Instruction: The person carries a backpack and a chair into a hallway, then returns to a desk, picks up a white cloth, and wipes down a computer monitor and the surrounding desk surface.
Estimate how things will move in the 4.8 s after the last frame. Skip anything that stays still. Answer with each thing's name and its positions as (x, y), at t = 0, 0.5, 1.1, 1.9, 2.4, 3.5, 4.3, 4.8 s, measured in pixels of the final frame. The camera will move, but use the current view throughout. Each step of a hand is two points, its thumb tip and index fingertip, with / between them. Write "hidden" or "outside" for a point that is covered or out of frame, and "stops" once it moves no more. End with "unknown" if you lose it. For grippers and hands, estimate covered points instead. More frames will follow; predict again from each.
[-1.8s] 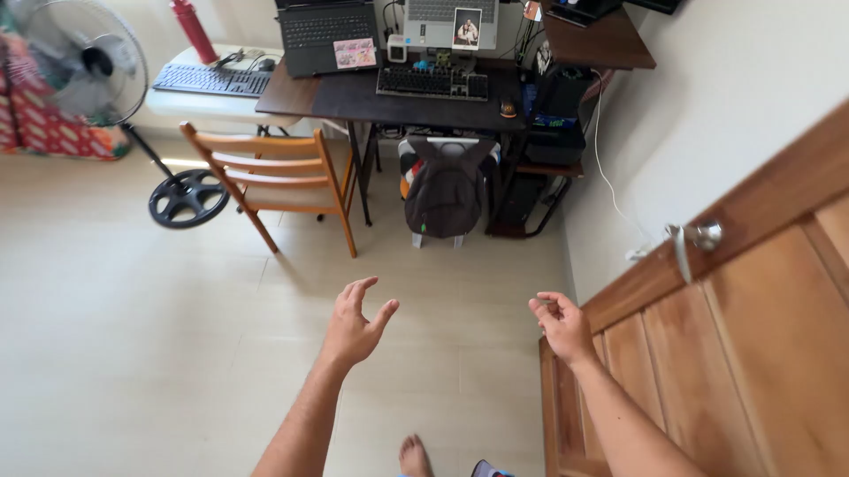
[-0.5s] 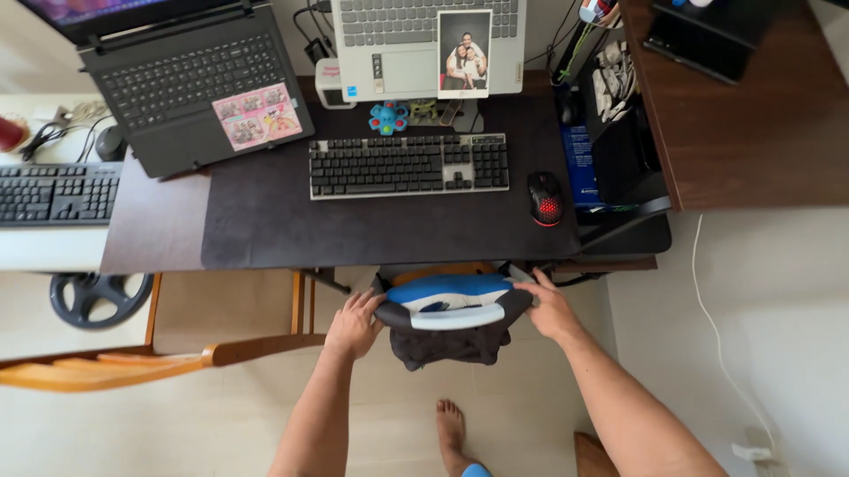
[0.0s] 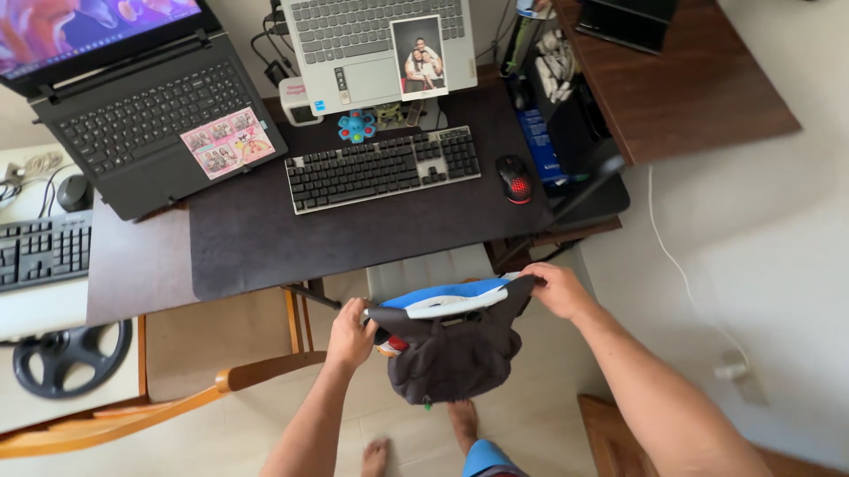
white plastic chair with black backpack: (448, 334) (516, 407) outside hidden hidden hidden hidden hidden
left hand: (377, 316)/(370, 309) (456, 327)/(446, 315) outside outside unknown
right hand: (525, 287)/(520, 276) (616, 385)/(615, 371) outside unknown

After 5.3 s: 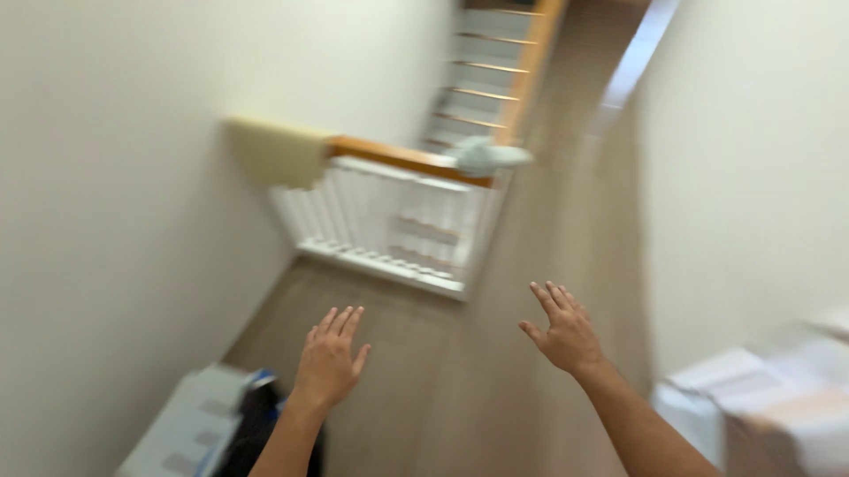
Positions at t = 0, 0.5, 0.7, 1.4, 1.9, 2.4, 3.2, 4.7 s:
left hand: (367, 347)/(359, 305) (654, 391)/(678, 354) (764, 472)/(812, 445) outside outside outside outside outside
right hand: (523, 325)/(535, 283) outside outside outside outside outside outside outside

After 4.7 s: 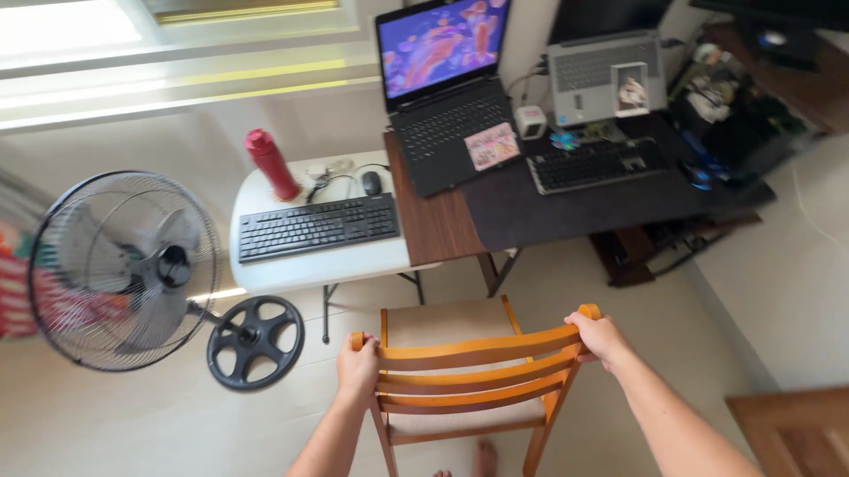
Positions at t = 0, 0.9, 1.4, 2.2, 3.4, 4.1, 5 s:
wooden slat-back chair: (464, 371) outside outside outside hidden hidden hidden
left hand: (374, 340)/(371, 341) (759, 365)/(748, 363) outside outside unknown
right hand: (570, 317)/(569, 329) outside outside unknown

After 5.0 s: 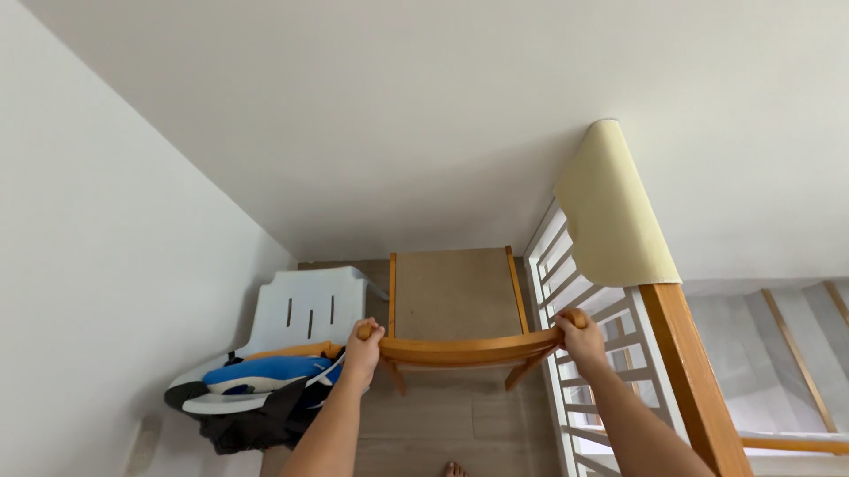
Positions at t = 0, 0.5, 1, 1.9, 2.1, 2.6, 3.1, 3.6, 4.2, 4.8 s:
left hand: (381, 326)/(379, 325) (387, 344)/(372, 341) (466, 335)/(463, 280) outside outside outside outside outside unknown
right hand: (559, 318)/(559, 315) (553, 332)/(557, 325) (602, 424)/(655, 402) outside outside outside outside outside unknown

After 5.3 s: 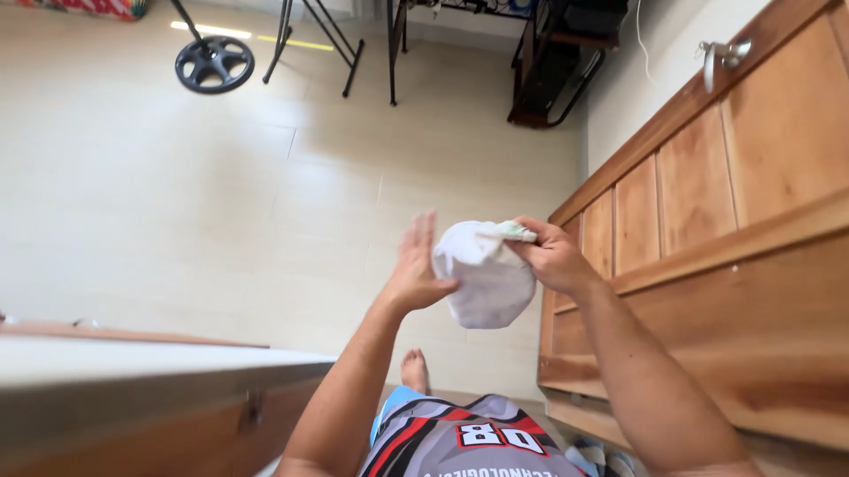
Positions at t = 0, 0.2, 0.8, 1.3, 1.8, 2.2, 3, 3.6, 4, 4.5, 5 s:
white cloth with green print: (486, 270) (496, 239) (456, 135) (439, 143) (441, 117) (490, 110) (408, 119) (426, 78) (403, 130) (383, 104) (400, 111)
left hand: (459, 283)/(431, 207) (483, 225)/(484, 199) (396, 136)/(411, 143) (434, 166)/(437, 165) (422, 135)/(430, 99) (432, 138)/(434, 142) (420, 117)/(428, 105) (382, 77)/(392, 81) (364, 115)/(368, 111) (402, 137)/(409, 126) (381, 119)/(389, 129)
right hand: (507, 239)/(498, 235) (485, 217)/(484, 206) (512, 151)/(503, 142) (477, 149)/(469, 166) (445, 116)/(437, 114) (552, 74)/(543, 78) (434, 121)/(443, 94) (502, 71)/(483, 68) (447, 131)/(441, 135) (423, 114)/(419, 119) (431, 105)/(421, 101)

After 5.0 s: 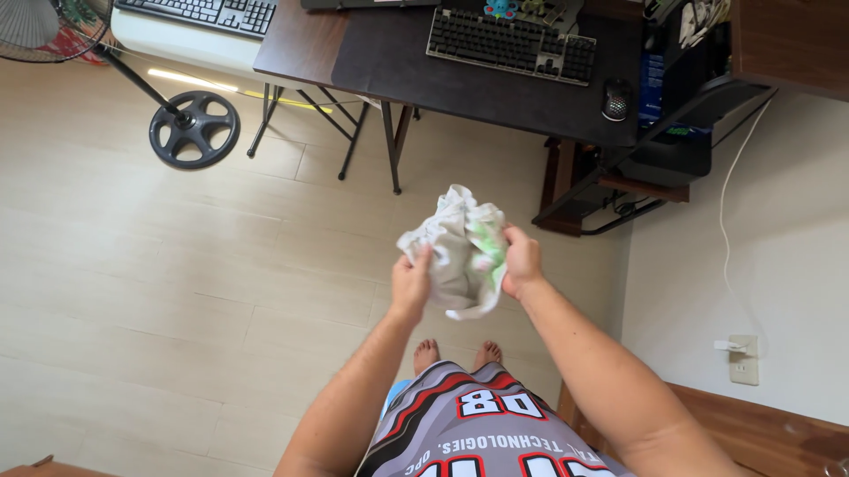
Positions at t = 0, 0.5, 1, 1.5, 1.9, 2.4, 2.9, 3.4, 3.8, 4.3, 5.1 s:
white cloth with green print: (458, 252) (467, 250) (491, 223) (495, 219) (498, 194) (543, 120) outside outside stops
black smartphone: hidden hidden hidden outside outside outside outside outside (707, 27) (699, 35) (710, 22)
small white and blue trinkets: hidden hidden hidden hidden outside outside outside outside outside (699, 14) outside
left hand: (427, 245)/(436, 248) (478, 242)/(477, 236) (439, 201)/(439, 202) (433, 208)/(429, 201) (428, 193)/(443, 176) (548, 151)/(550, 139) (725, 51)/(738, 39) outside outside (723, 0)/outside outside
right hand: (497, 228)/(483, 219) (492, 237)/(468, 245) (535, 248)/(525, 231) (543, 218)/(536, 212) (560, 243)/(554, 232) (567, 150)/(558, 144) outside (733, 32)/(754, 10) (699, 63)/(718, 43) (694, 74)/(723, 33) (708, 58)/(729, 11)

